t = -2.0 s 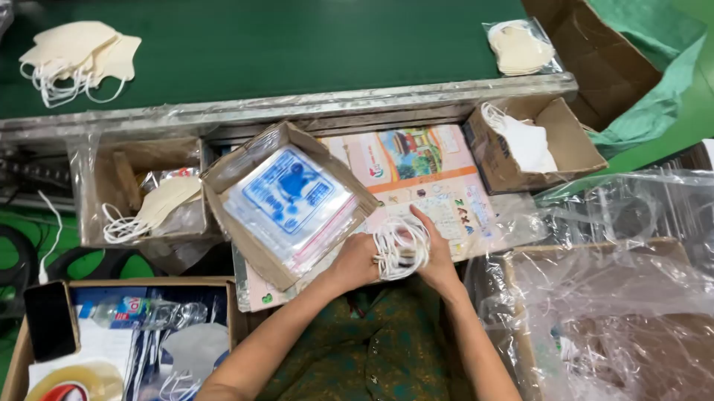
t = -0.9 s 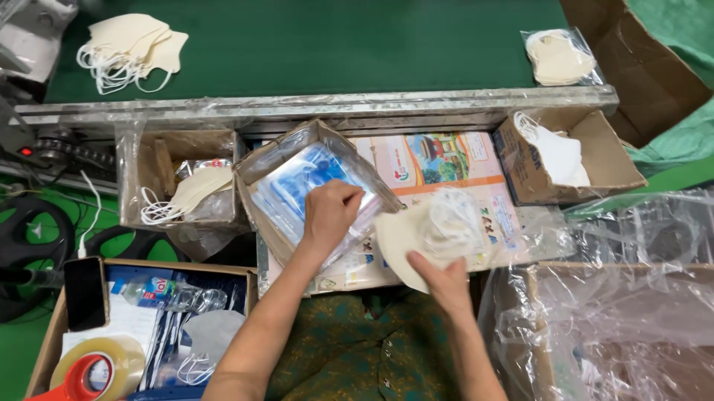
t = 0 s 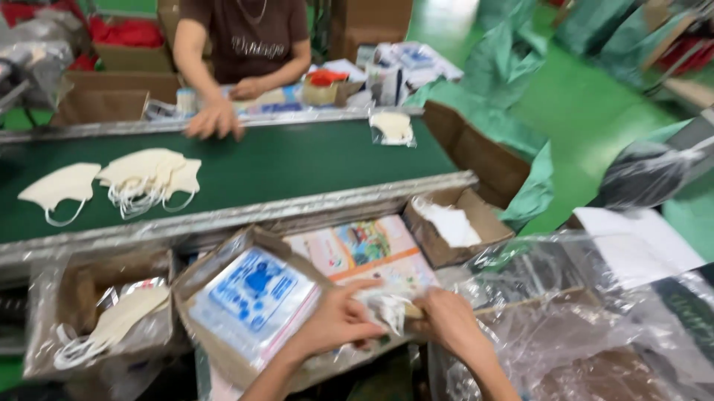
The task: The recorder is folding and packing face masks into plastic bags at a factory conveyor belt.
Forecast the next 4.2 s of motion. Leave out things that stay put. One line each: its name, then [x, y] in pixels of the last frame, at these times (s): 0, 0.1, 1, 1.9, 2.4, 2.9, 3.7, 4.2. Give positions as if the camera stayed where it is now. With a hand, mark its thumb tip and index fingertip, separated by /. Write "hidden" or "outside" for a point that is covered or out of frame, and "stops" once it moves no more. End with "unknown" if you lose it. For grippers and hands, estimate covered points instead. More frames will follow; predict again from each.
stack of cream face masks: [387, 309] [394, 322] [392, 334] [399, 329] [419, 334] [393, 359] [368, 148] [368, 148]
clear plastic bag: [374, 315] [380, 323] [394, 329] [397, 329] [415, 333] [390, 359] [369, 147] [369, 147]
left hand: [379, 333]/[387, 291] [381, 340]/[371, 258] [395, 321]/[401, 294] [394, 327]/[390, 283] [406, 337]/[410, 298] [356, 328]/[368, 325] [257, 252]/[254, 236] [273, 229]/[274, 219]
right hand: [414, 326]/[415, 313] [413, 335]/[416, 320] [406, 330]/[403, 312] [618, 353]/[620, 352] [460, 356]/[459, 317] [456, 348]/[444, 343] [391, 204]/[393, 195] [371, 276]/[375, 282]

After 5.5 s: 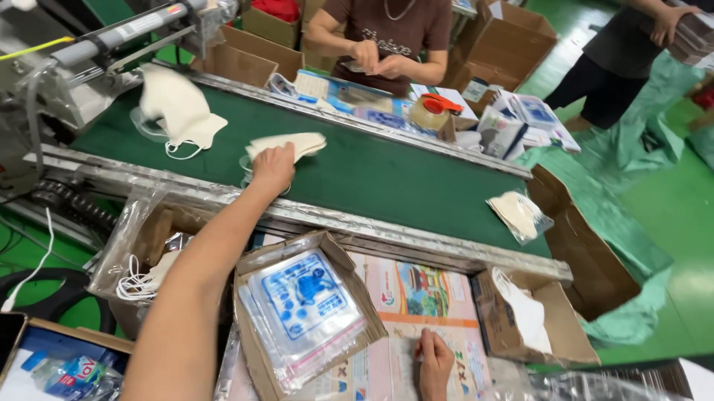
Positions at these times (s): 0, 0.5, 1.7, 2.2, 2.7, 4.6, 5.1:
stack of cream face masks: [283, 150] [425, 353] [395, 374] [402, 393] outside [409, 384] [395, 394]
left hand: [288, 161]/[284, 143] [403, 335]/[398, 295] unknown
right hand: [428, 333]/[419, 347] [429, 323]/[451, 294] [386, 388]/[396, 378] [393, 392]/[406, 366] [383, 397]/[397, 373] [416, 398]/[416, 382] outside/[389, 394]

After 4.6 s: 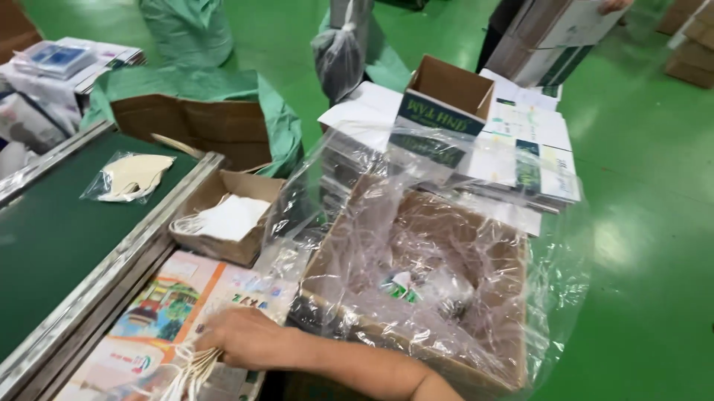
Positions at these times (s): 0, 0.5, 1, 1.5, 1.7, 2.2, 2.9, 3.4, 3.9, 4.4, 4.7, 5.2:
stack of cream face masks: [187, 370] [201, 383] outside outside outside [240, 382] [266, 388] outside [133, 394] [145, 184] stops
clear plastic bag: hidden hidden hidden outside outside [229, 381] [255, 391] outside [126, 390] [144, 185] stops
right hand: [222, 357]/[207, 353] [230, 398]/[208, 384] outside/[226, 394] [213, 350]/[198, 342] [223, 341]/[213, 337] [428, 262]/[422, 255] [311, 316]/[294, 311] [280, 335]/[278, 340] [161, 346]/[158, 312] [160, 217]/[165, 213] [167, 270]/[158, 272] [242, 311]/[248, 318]

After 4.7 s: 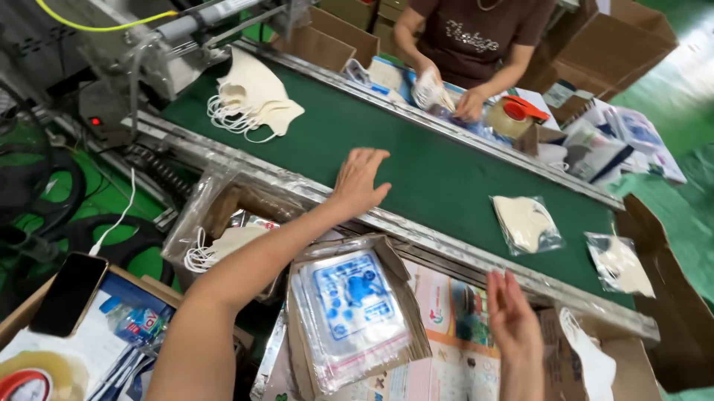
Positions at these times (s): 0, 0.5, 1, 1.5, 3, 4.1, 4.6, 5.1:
stack of cream face masks: [254, 100] [312, 117] [403, 202] outside [460, 400] outside outside outside
clear plastic bag: [351, 310] [351, 310] [351, 310] [351, 310] [364, 300] outside outside outside
left hand: [386, 186]/[385, 154] [365, 160]/[357, 101] [390, 207]/[395, 196] [415, 334]/[420, 306] [410, 339]/[409, 330] [450, 387]/[462, 358] outside/[504, 394] outside
right hand: [514, 286]/[506, 276] [472, 349]/[464, 356] [487, 349]/[492, 335] outside/[525, 373] outside/[446, 384] [479, 399]/[494, 383] outside outside

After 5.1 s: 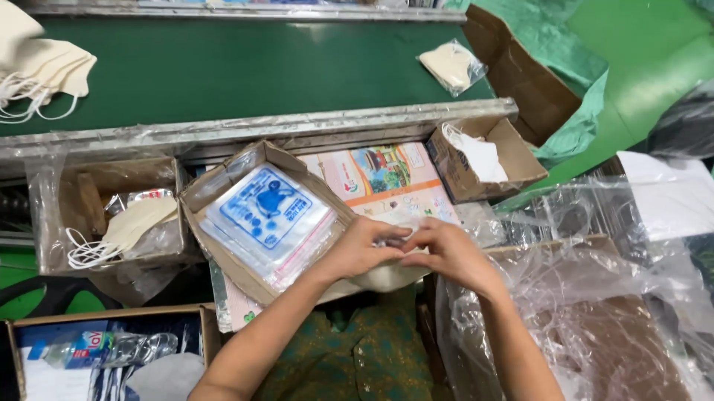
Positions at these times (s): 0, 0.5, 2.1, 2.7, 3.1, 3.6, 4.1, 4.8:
stack of cream face masks: [388, 267] [408, 298] [409, 302] [376, 55] stops
clear plastic bag: [387, 263] [407, 286] [402, 297] [375, 56] stops
left hand: [397, 255]/[406, 233] [410, 273]/[420, 225] [367, 241]/[368, 249] [257, 183]/[241, 164] [289, 154]/[277, 131] [290, 115]/[265, 86] [283, 115]/[258, 87] [253, 107]/[227, 66]
right hand: [407, 263]/[406, 248] [424, 234]/[426, 221] [477, 273]/[468, 279] [399, 148]/[405, 122] unknown

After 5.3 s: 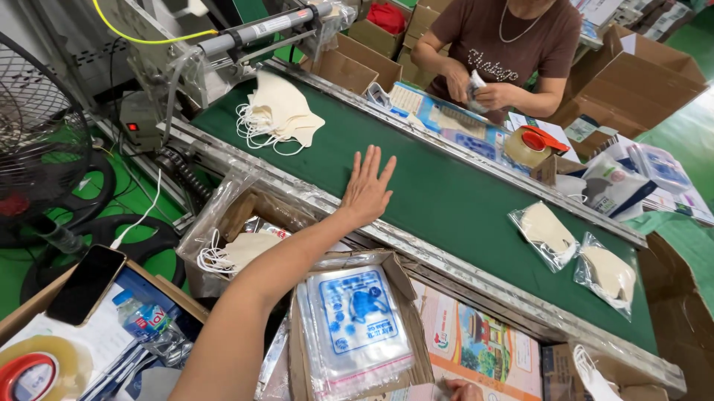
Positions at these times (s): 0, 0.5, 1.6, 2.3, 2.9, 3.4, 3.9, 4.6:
stack of cream face masks: [279, 111] [325, 144] outside outside outside outside outside outside
clear plastic bag: [359, 323] [359, 323] [359, 323] [359, 323] [364, 322] [361, 323] [429, 392] outside
left hand: [390, 193]/[390, 155] [369, 173]/[357, 116] outside/[471, 393] outside [408, 375]/[410, 369] [395, 342]/[396, 340] outside/[437, 380] outside

